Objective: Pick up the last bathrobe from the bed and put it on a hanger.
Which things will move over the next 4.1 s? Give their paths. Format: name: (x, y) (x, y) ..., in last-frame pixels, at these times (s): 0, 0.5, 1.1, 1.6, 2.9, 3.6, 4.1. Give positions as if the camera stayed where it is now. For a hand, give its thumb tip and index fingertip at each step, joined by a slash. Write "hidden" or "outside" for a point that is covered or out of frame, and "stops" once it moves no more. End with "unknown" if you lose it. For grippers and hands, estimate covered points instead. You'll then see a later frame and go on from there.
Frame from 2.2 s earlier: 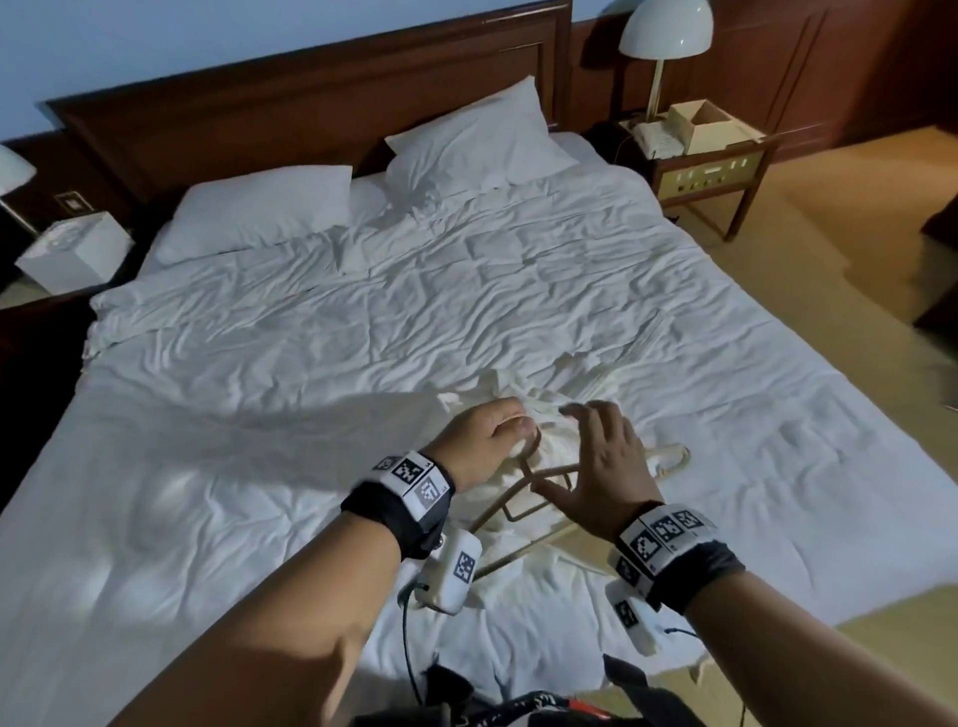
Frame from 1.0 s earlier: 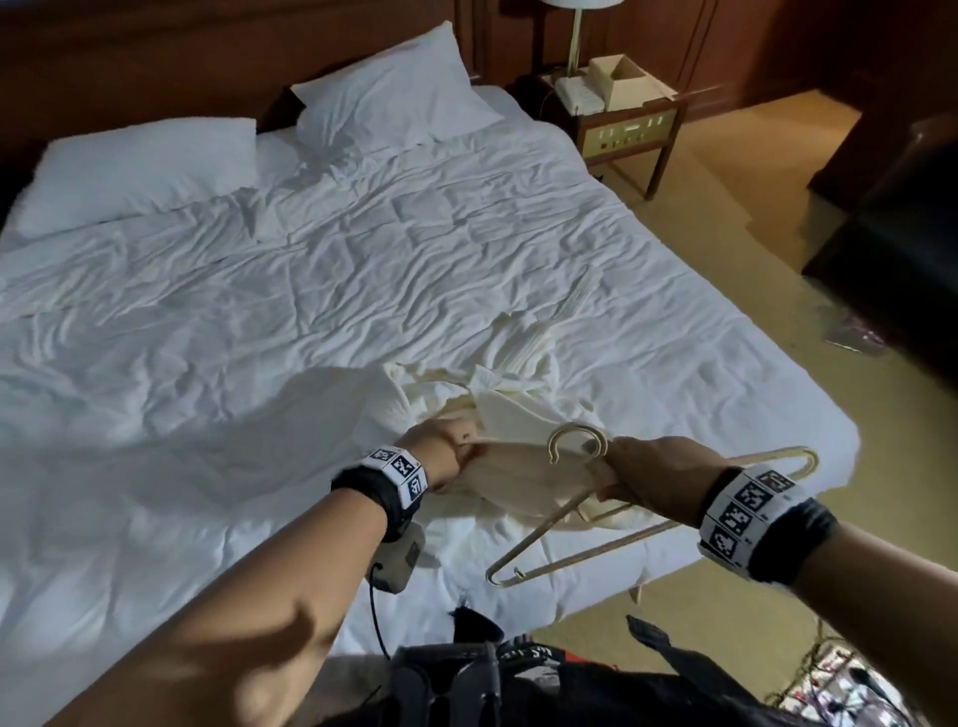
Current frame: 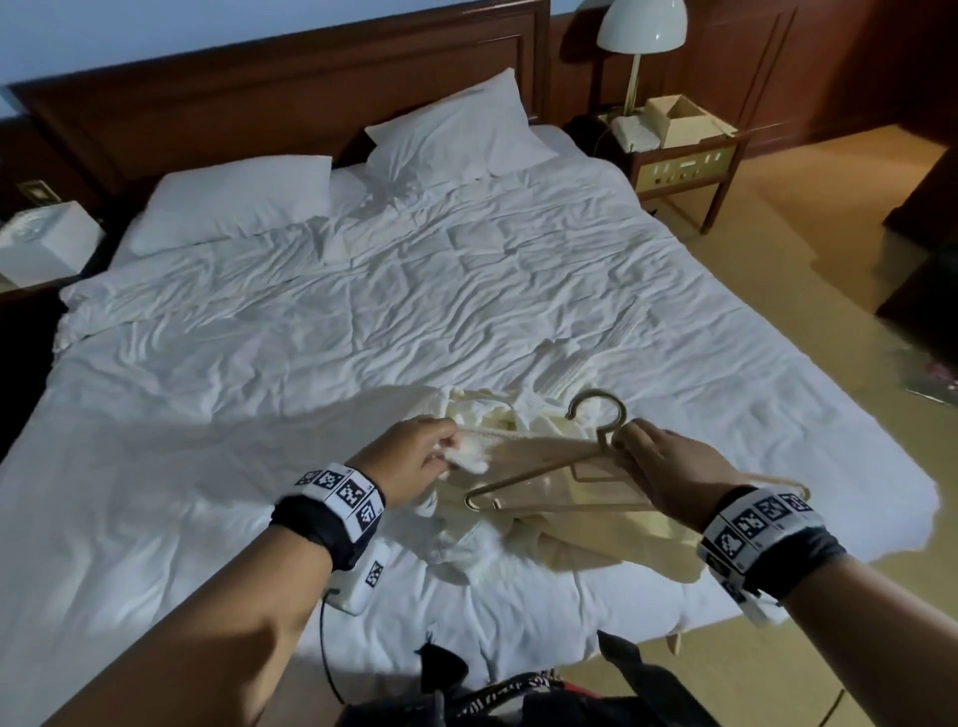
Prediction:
white bathrobe with red logo: (554, 480) (555, 459) (569, 454) (571, 450) (476, 473) outside hidden
beige plastic hanger: (611, 468) (591, 472) (543, 510) (499, 514) (384, 439) outside hidden
left hand: (449, 454)/(454, 449) (508, 417)/(506, 433) (470, 413)/(482, 410) (496, 417)/(493, 399) (356, 459)/(349, 434) unknown
right hand: (614, 453)/(621, 446) (563, 476)/(553, 474) (551, 484)/(545, 492) (505, 489)/(493, 496) (465, 559)/(464, 500) outside unknown

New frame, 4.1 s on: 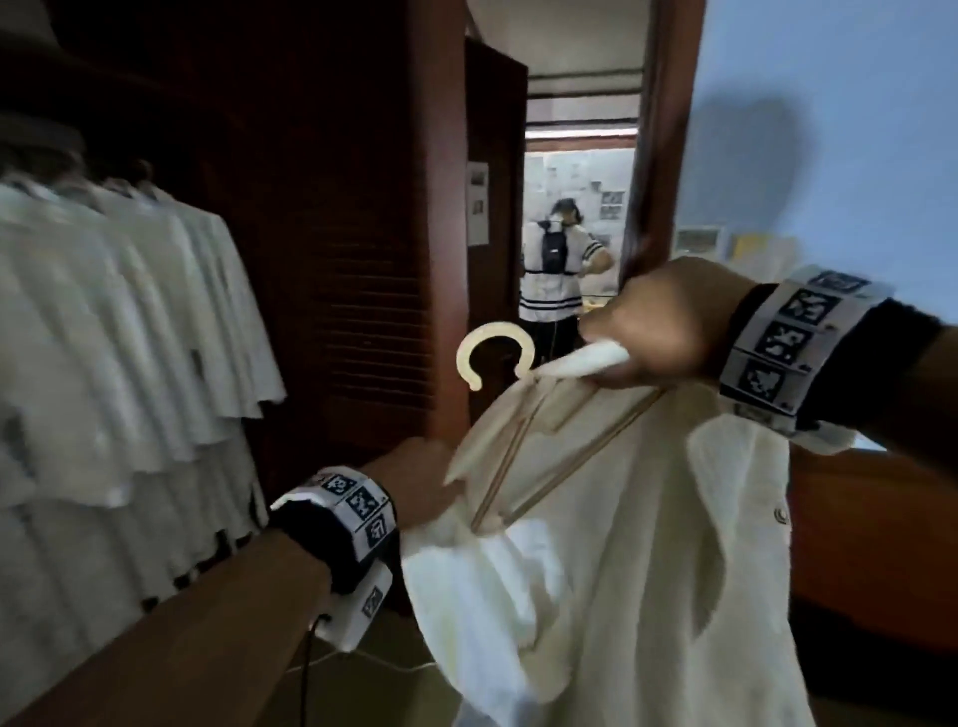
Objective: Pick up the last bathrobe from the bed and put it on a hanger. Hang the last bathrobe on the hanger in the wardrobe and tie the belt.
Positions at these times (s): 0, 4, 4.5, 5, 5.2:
white bathrobe with red logo: (614, 555) hidden hidden outside outside
beige plastic hanger: (546, 412) hidden hidden outside outside

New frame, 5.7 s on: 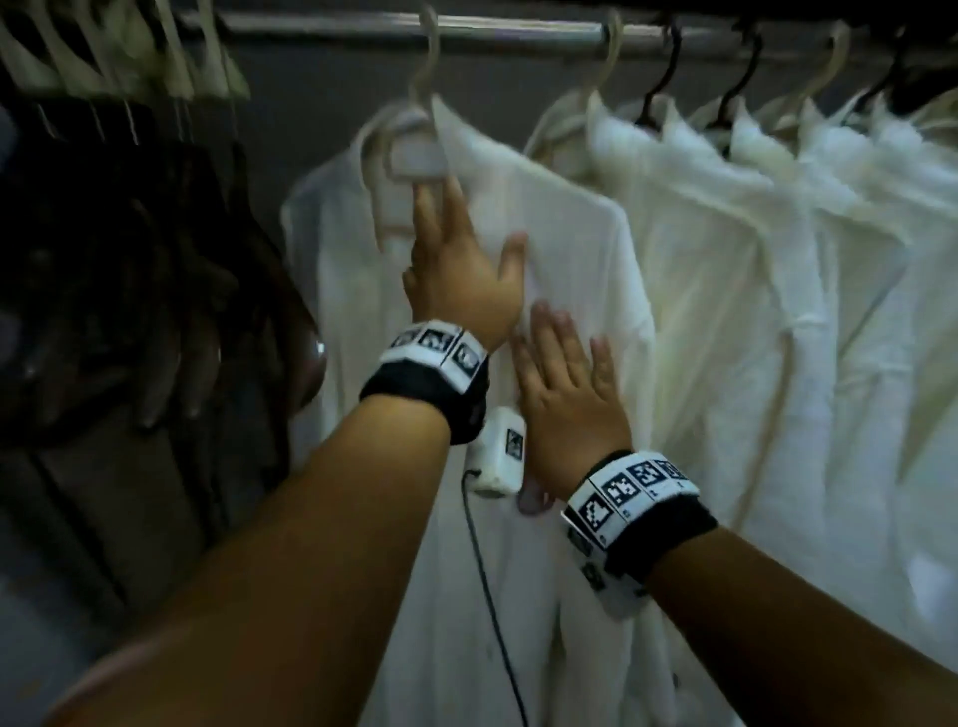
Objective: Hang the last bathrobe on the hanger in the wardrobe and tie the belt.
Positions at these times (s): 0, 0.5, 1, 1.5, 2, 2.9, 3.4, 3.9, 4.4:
white bathrobe with red logo: (501, 390) (512, 480) (496, 500) (459, 549) (508, 522) (502, 494) (461, 503) (475, 517) (491, 523)
left hand: (517, 254)/(449, 194) (518, 656)/(499, 612) (455, 644)/(452, 633) (451, 706)/(454, 698) (494, 634)/(468, 626) (391, 546)/(380, 539) (376, 602)/(381, 575) (399, 579)/(367, 539) (415, 586)/(397, 594)
right hand: (517, 458)/(524, 335) (571, 631)/(584, 570) (565, 616)/(537, 594) (491, 721)/(486, 710) outside (469, 662)/(462, 665) (431, 662)/(440, 656) (463, 715)/(457, 721) (494, 687)/(525, 721)

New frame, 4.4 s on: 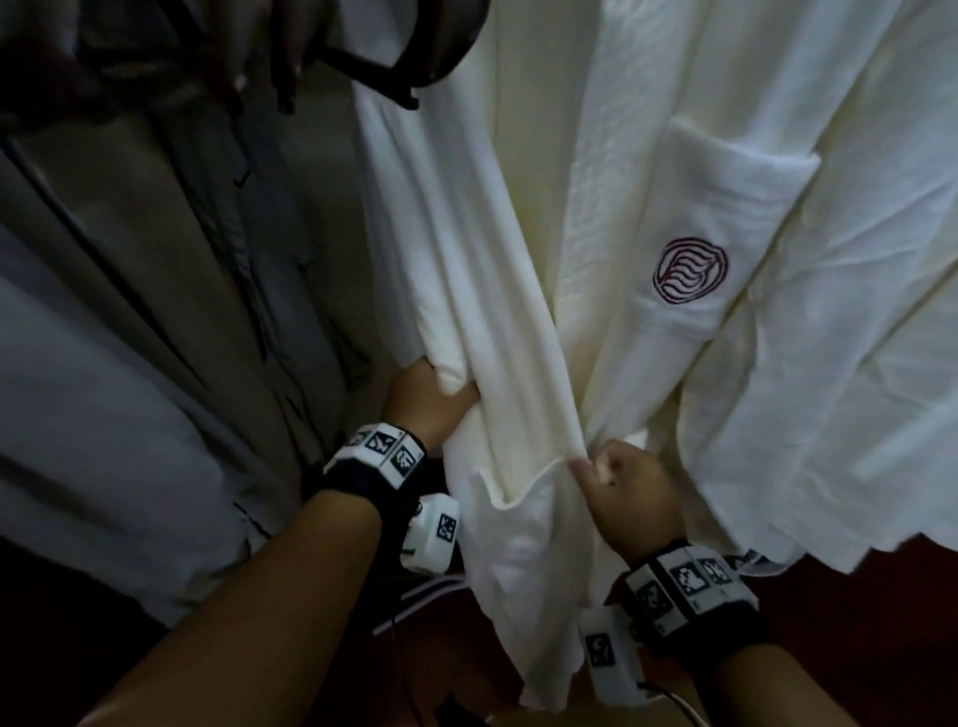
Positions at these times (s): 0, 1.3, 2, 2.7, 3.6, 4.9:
white bathrobe with red logo: (569, 315) (540, 333) (606, 459) (635, 546) (533, 688) (375, 634)
left hand: (485, 375)/(464, 383) (329, 437)/(318, 445) outside outside outside outside
right hand: (568, 460)/(599, 486) (659, 488)/(640, 500) outside outside outside outside

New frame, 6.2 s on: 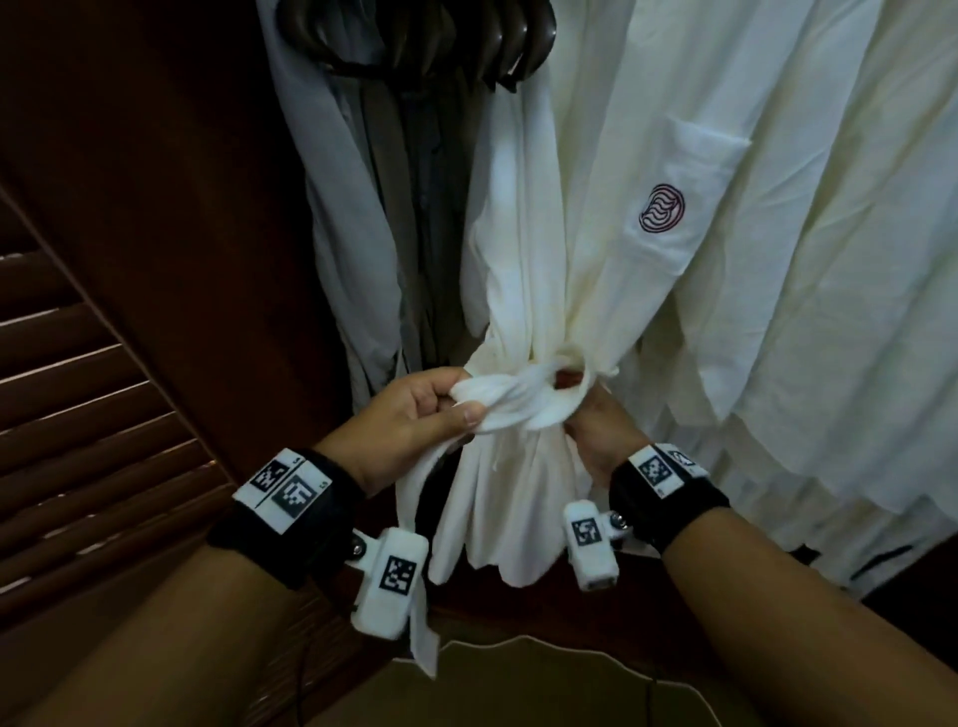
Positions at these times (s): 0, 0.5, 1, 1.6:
white bathrobe with red logo: (576, 270) (631, 229) (646, 188) (634, 114)
left hand: (483, 409)/(487, 408) (433, 309)/(423, 308) (588, 232)/(591, 234) outside
right hand: (541, 395)/(537, 376) (796, 338)/(813, 358) (813, 273)/(814, 271) outside

